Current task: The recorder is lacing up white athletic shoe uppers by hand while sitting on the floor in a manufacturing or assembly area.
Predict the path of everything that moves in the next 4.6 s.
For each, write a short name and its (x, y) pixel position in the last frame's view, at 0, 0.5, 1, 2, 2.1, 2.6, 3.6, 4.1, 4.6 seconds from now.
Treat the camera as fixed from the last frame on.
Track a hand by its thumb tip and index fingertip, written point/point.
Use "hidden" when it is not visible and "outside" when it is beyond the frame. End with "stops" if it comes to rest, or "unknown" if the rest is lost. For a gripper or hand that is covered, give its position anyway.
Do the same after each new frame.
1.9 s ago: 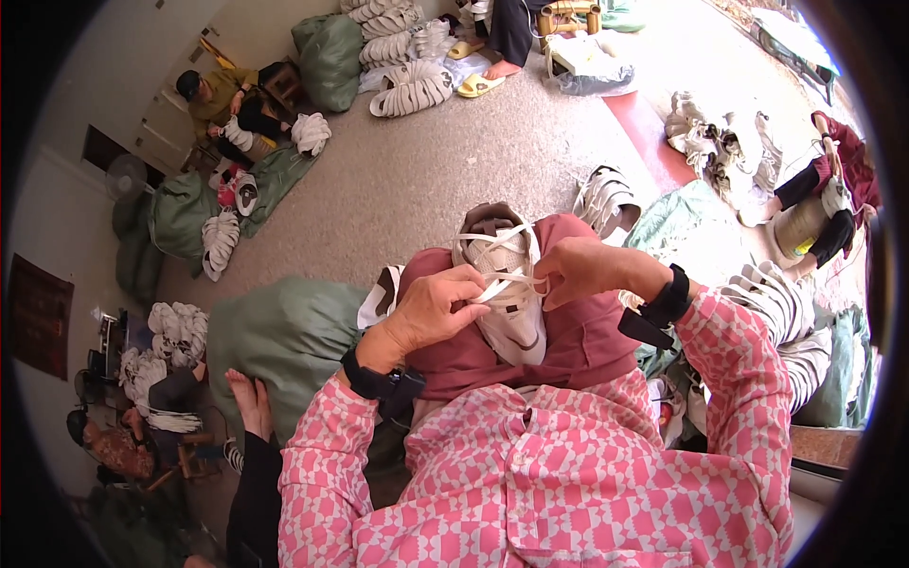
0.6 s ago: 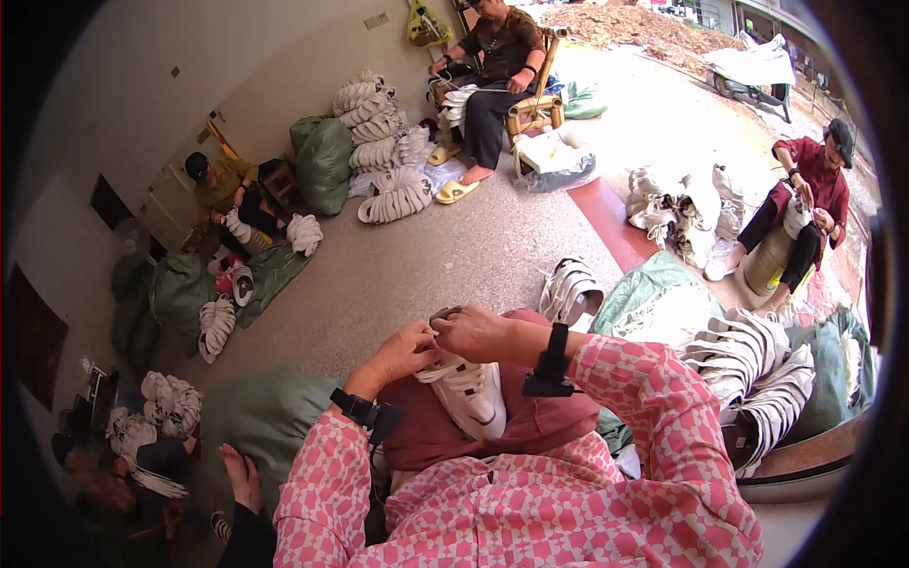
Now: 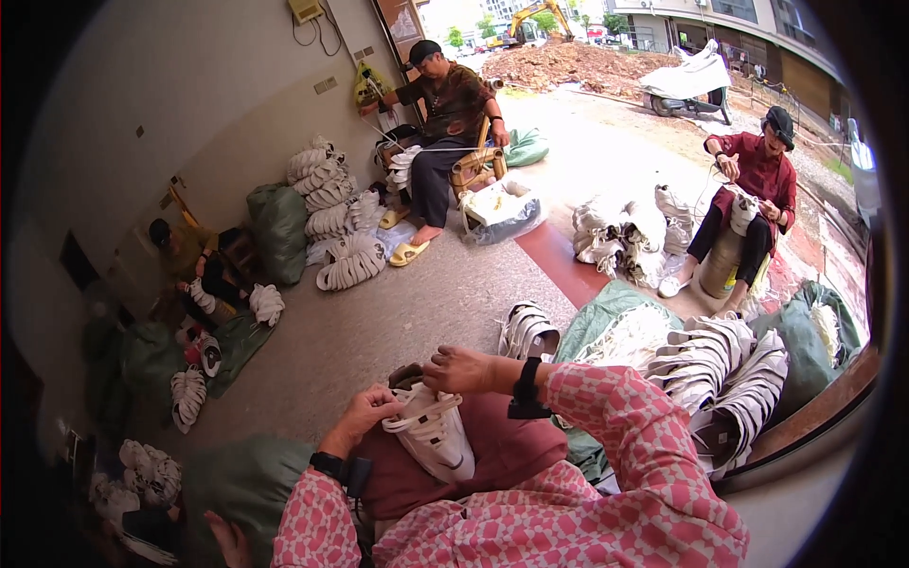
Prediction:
white shoe upper: (430, 426) (431, 423) (428, 423) (356, 430) (350, 446) (327, 454) hidden hidden hidden
white shoe upper: hidden hidden hidden (429, 427) (431, 428) (495, 371) (432, 408) (432, 434) (435, 431)
white shoelace: (419, 412) (421, 410) (420, 409) (331, 427) (324, 450) (306, 456) hidden hidden hidden
left hand: (401, 409)/(398, 410) (410, 393)/(403, 380) (415, 393)/(407, 383) (312, 401)/(312, 388) (308, 420)/(305, 403) (288, 433)/(285, 416) (378, 383)/(382, 375) (394, 376)/(392, 368) (407, 382)/(402, 385)
right hand: (442, 385)/(434, 379) (468, 380)/(460, 364) (465, 373)/(466, 352) (450, 371)/(455, 352) (429, 377)/(436, 369) (489, 324)/(470, 316) (432, 355)/(435, 357) (417, 382)/(414, 362) (421, 382)/(417, 366)

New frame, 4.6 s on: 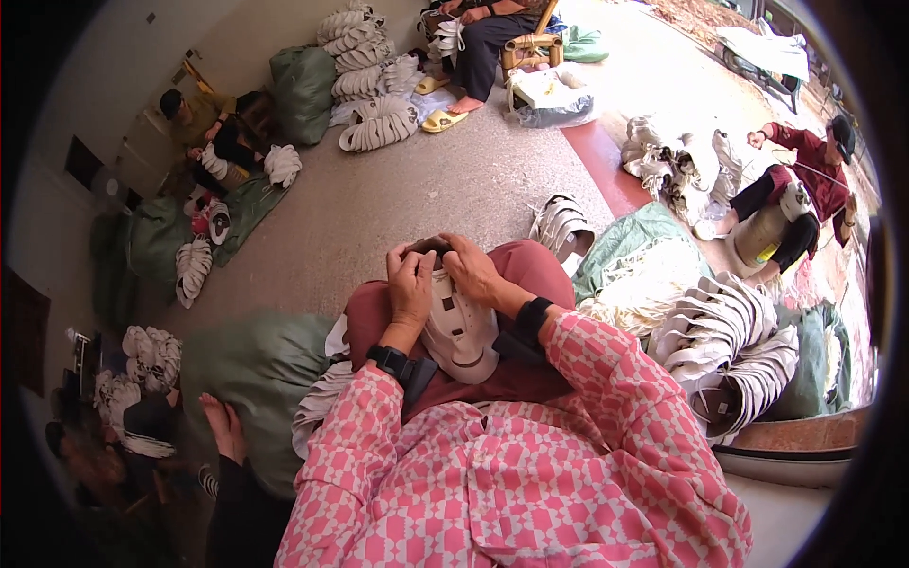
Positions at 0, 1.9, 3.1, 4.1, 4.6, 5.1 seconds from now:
maroon cloth: (504, 369) (517, 374) (519, 348) (401, 375) (404, 380) (385, 345)
left hand: (432, 255)/(425, 257) (375, 251)/(388, 245) (398, 271)/(409, 246) (339, 277)/(341, 275) (341, 320)/(349, 321) (244, 277)/(261, 279)
right hand: (448, 256)/(444, 237) (539, 237)/(547, 250) (549, 255)/(545, 249) (425, 333)/(402, 291) (421, 337)/(406, 312) (425, 328)/(407, 302)

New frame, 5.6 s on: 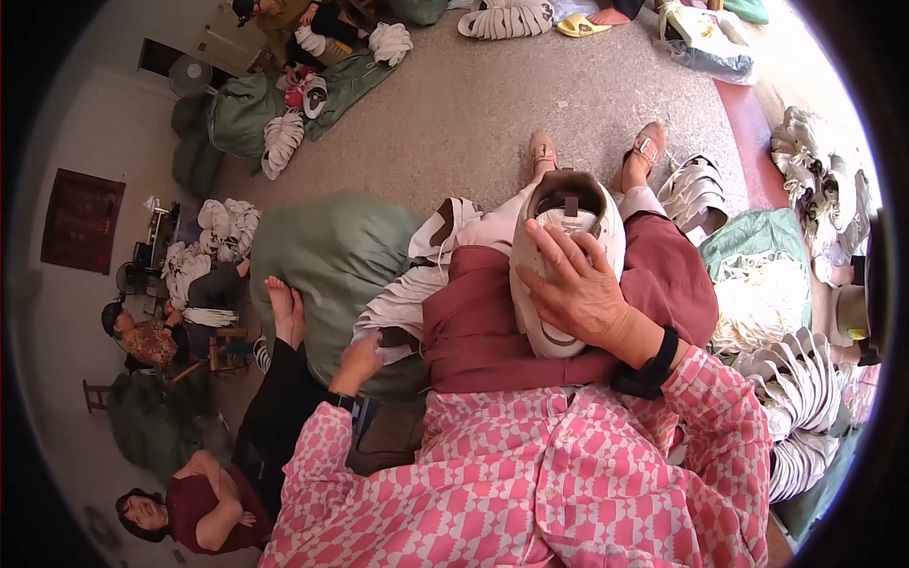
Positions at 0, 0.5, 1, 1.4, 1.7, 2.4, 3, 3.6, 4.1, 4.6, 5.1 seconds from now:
white shoe upper: (565, 264) (558, 266) (557, 267) (557, 266) (559, 267) (569, 260) (572, 266) (579, 258) stops
maroon cloth: (504, 334) (495, 332) (479, 319) (500, 315) (513, 320) (519, 326) (609, 329) (621, 324) (627, 323) (576, 340) (548, 343)
left hand: (380, 349)/(378, 337) (457, 279)/(452, 272) (460, 229)/(456, 232) (463, 188)/(462, 193) (473, 272)/(480, 265) (446, 404)/(438, 413) (597, 232)/(589, 169) (598, 237)/(589, 183) (599, 238)/(586, 184) (520, 359)/(527, 337) (423, 368)/(423, 369)
right hand: (544, 298)/(523, 270) (547, 297)/(530, 269) (553, 296)/(532, 271) (554, 297)/(533, 272) (555, 299)/(534, 274) (550, 284)/(534, 256) (654, 380)/(657, 350) (679, 347)/(679, 343) (689, 438)/(703, 442) (662, 383)/(667, 374) (558, 389)/(550, 379)

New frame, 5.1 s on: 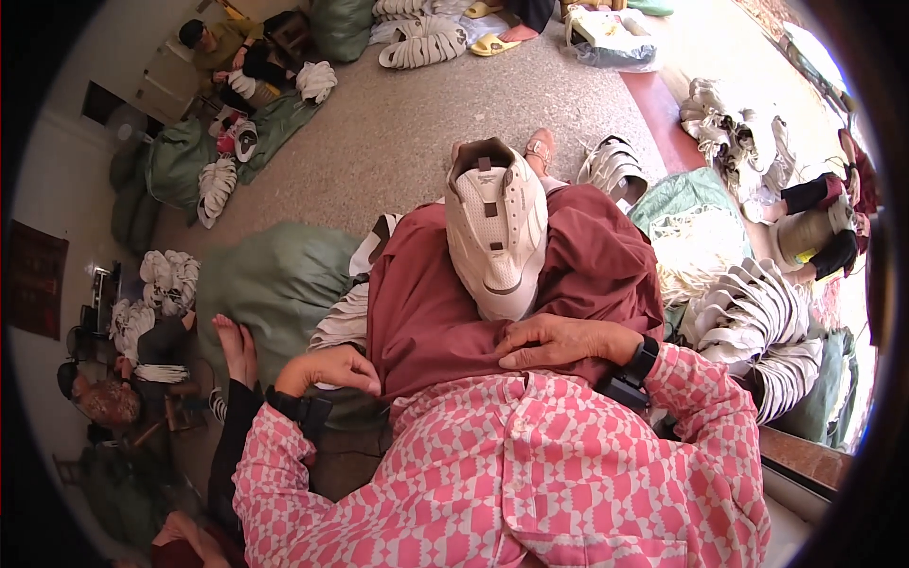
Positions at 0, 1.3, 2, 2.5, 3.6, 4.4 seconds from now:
maroon cloth: (490, 329) (539, 337) (535, 317) (515, 317) stops
left hand: (372, 378)/(373, 381) (381, 235)/(380, 239) (511, 193)/(494, 169) (508, 196)/(491, 178) (481, 172)/(491, 164) (455, 182)/(460, 162)
right hand: (509, 363)/(498, 358) (613, 209)/(613, 213) (606, 243)/(598, 221) (504, 186)/(497, 161) (513, 188)/(511, 161) (543, 185)/(532, 171)

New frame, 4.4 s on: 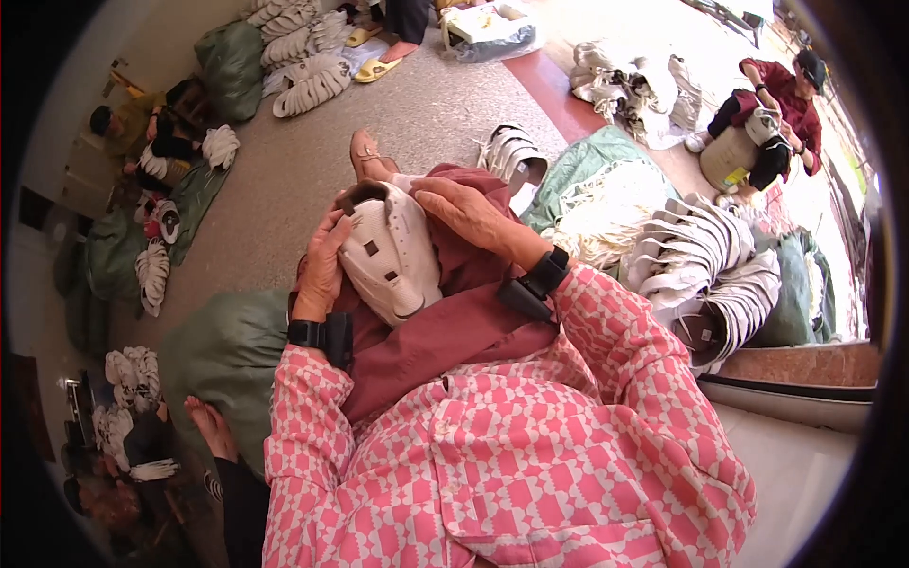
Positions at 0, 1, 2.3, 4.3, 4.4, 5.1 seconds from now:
white shoelace: hidden hidden (573, 203) (346, 372) (345, 372) (408, 312)
left hand: (349, 216)/(352, 195) (340, 218)/(346, 203) (429, 238)/(433, 181) (366, 286)/(383, 284) (388, 283)/(405, 281) (200, 374)/(216, 393)
right hand: (431, 196)/(422, 185) (563, 265)/(565, 269) (589, 184)/(573, 204) (434, 289)/(405, 246) (409, 324)/(377, 284) (689, 198)/(682, 190)

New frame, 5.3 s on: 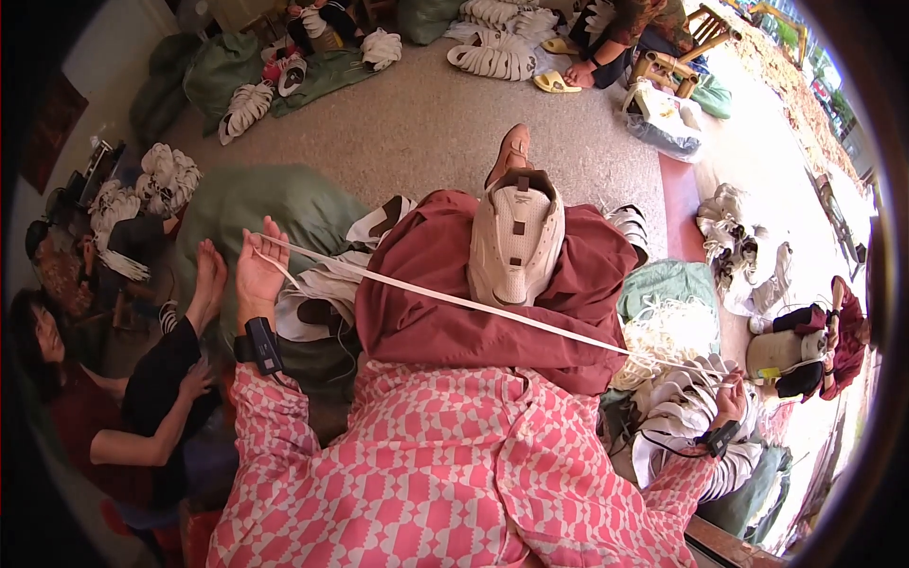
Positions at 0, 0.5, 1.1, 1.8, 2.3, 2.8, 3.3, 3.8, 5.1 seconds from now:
white shoelace: (490, 310) (495, 327) (497, 329) (496, 327) (495, 327) (494, 326) (490, 325) (492, 316) (520, 264)
left hand: (244, 229)/(249, 244) (249, 161)/(270, 150) (510, 269)/(511, 259) (513, 270)/(512, 263) (514, 271)/(514, 248) (508, 270)/(509, 253) (454, 231)/(447, 224) (446, 257)/(434, 238) (234, 242)/(244, 236)
right hand: (741, 377)/(740, 368) (742, 347)/(745, 336) (545, 275)/(542, 265) (539, 279)/(534, 272) (547, 280)/(541, 269) (539, 273)/(533, 265) (547, 285)/(538, 265) (571, 311)/(563, 300) (754, 390)/(754, 373)

